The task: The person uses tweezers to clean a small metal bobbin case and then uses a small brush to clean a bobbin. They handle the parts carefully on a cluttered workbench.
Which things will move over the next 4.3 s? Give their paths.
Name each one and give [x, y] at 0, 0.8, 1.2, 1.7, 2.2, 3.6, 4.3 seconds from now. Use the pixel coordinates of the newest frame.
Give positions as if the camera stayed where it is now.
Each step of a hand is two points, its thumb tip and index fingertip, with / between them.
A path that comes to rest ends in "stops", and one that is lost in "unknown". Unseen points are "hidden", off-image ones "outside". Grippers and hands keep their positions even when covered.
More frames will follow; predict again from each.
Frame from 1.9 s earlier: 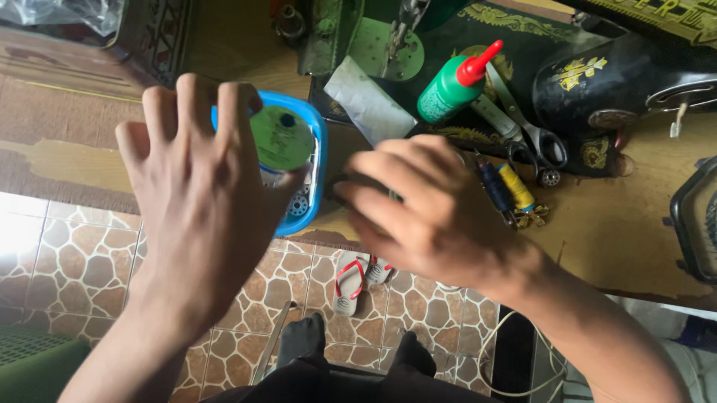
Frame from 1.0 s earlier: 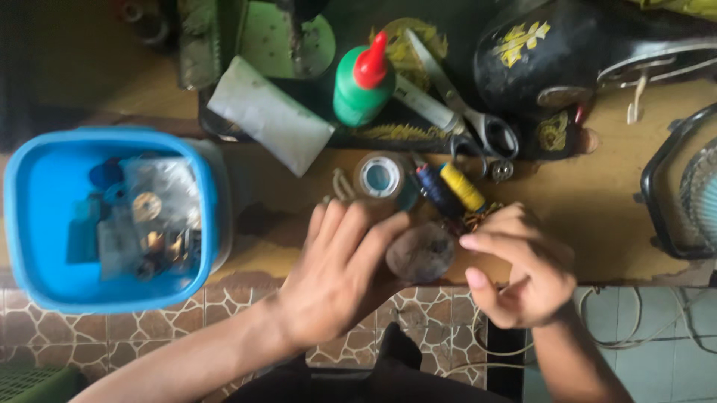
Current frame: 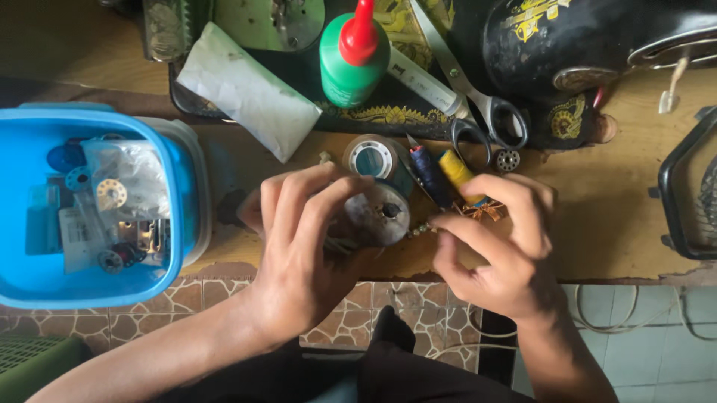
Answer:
round metal tin with blue side: [378, 215] [366, 201] [374, 219] [382, 218] [388, 218] [398, 222] [397, 225]
small metal tweezers: hidden [414, 205] [432, 216] [456, 230] [445, 237] [433, 234] [431, 236]
left hand: [368, 249]/[352, 179] [353, 239]/[341, 168] [369, 255]/[358, 182] [376, 254]/[367, 182] [379, 259]/[373, 177] [379, 261]/[391, 186] [377, 262]/[393, 191]
right hand: [447, 235]/[440, 218] [422, 224]/[429, 196] [413, 205]/[414, 185] [471, 209]/[482, 197] [459, 215]/[478, 205] [441, 217]/[452, 203] [438, 217]/[449, 203]

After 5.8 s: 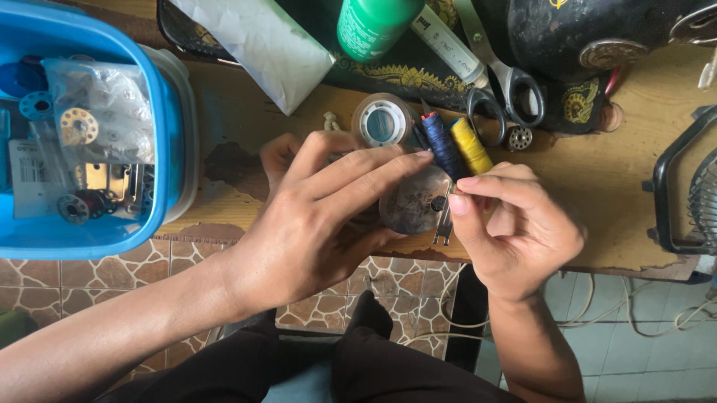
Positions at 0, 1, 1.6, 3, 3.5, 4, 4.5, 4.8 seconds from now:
small metal tweezers: [446, 215] [446, 217] [441, 217] [462, 205] [462, 203] [459, 199] [477, 202] [465, 202]
left hand: [388, 239]/[417, 154] [385, 241]/[418, 154] [390, 247]/[418, 165] [389, 253]/[419, 163] [387, 247]/[423, 163] [388, 247]/[422, 166] stops
right hand: [457, 193]/[471, 183] [454, 197]/[471, 181] [445, 194]/[461, 181] [492, 176]/[515, 171] [488, 177]/[515, 174] [481, 178]/[512, 171] [504, 178]/[529, 171] [493, 179]/[522, 174]

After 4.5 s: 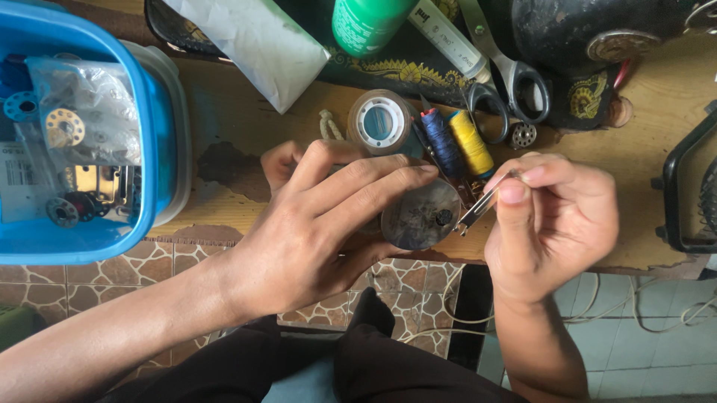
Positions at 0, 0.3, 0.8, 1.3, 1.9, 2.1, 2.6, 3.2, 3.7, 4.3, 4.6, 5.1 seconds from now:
small metal tweezers: [481, 206] [469, 206] [466, 200] [486, 203] [480, 202] [475, 202] [487, 202] [475, 208] [481, 207] [471, 209] [477, 210] [490, 209]
left hand: [388, 254]/[424, 171] [387, 251]/[422, 173] [385, 252]/[420, 170] [388, 251]/[417, 163] [397, 258]/[408, 167] [395, 260]/[405, 172] [400, 257]/[415, 163] [397, 262]/[413, 171] [395, 261]/[417, 168] [394, 264]/[421, 175] [396, 265]/[424, 174] [404, 269]/[424, 168]
right hand: [508, 181]/[535, 174] [497, 182]/[527, 177] [492, 180]/[521, 179] [517, 184]/[547, 188] [507, 185]/[537, 184] [500, 182]/[531, 183] [518, 182]/[549, 182] [497, 184]/[526, 181] [506, 185]/[535, 182] [496, 187]/[529, 188] [505, 186]/[540, 195] [525, 189]/[553, 188]

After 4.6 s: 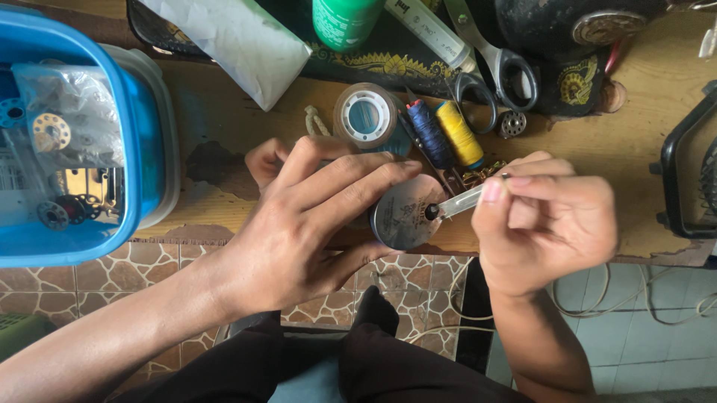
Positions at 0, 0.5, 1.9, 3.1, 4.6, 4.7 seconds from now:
small metal tweezers: [466, 200] [478, 199] [455, 217] [452, 215] [462, 217] [462, 219]
left hand: [385, 258]/[406, 165] [392, 261]/[404, 158] [398, 270]/[416, 164] [388, 266]/[393, 170] [391, 270]/[406, 187] [391, 269]/[405, 185]
right hand: [492, 175]/[528, 182] [512, 176]/[540, 174] [472, 203]/[497, 199] [463, 204]/[483, 202] [490, 190]/[529, 188] [500, 191]/[540, 189]

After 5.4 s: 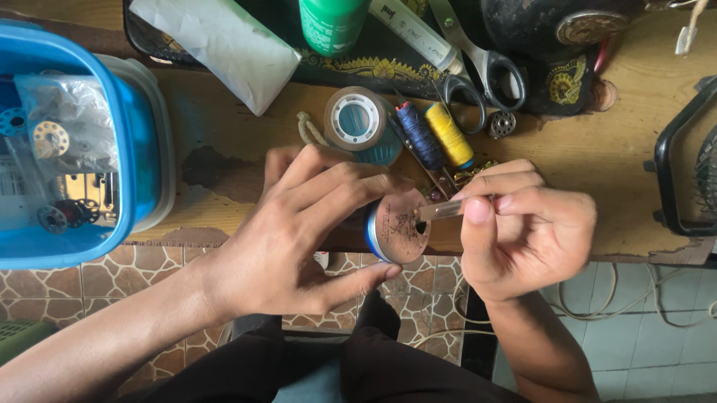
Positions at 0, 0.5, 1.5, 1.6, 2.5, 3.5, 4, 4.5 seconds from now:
round metal tin with blue side: [399, 225] [400, 230] [395, 215] [395, 216] [393, 210] [392, 202] stops
small metal tweezers: [445, 209] [417, 224] [405, 218] [405, 219] [395, 225] [399, 218] [393, 217] [390, 219]
left hand: [387, 277]/[384, 181] [383, 285]/[405, 210] [381, 276]/[383, 223] [380, 277]/[382, 225] [374, 268]/[380, 226] [376, 257]/[377, 205] stops
right hand: [478, 192]/[520, 190] [447, 190]/[468, 188] [460, 216]/[460, 191] [456, 217]/[449, 199] [421, 211]/[431, 211] [435, 214]/[458, 193] [415, 224]/[431, 200] [393, 206]/[425, 193]

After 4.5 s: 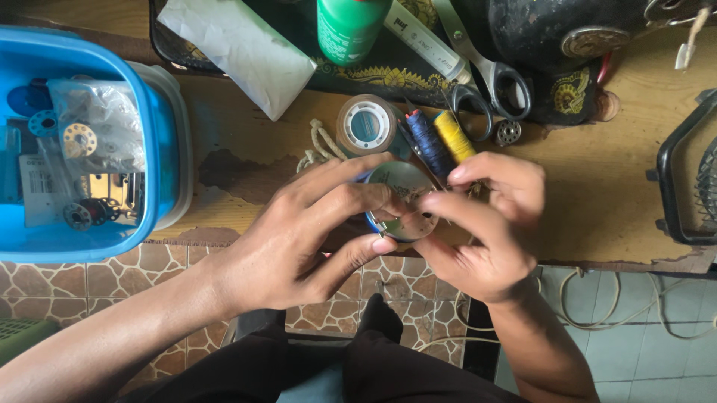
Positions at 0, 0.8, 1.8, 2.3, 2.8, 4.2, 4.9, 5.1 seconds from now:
round metal tin with blue side: [399, 201] [398, 196] [392, 188] [393, 187] [396, 192] [401, 202] [412, 209] [413, 210]
small metal tweezers: [400, 217] [401, 208] [407, 197] [415, 197] [426, 197] [424, 205] [420, 210] [419, 212]
left hand: [386, 252]/[386, 206] [388, 248]/[387, 206] [390, 245]/[396, 202] [391, 245]/[408, 208] [384, 241]/[401, 205] [385, 237]/[392, 171] [392, 252]/[411, 192] [393, 249]/[408, 182]
right hand: [402, 206]/[434, 193] [401, 213]/[429, 194] [418, 207]/[438, 185] [432, 196]/[456, 180] [451, 199]/[467, 172] [426, 205]/[446, 166] [427, 216]/[450, 173] [425, 219]/[455, 178]

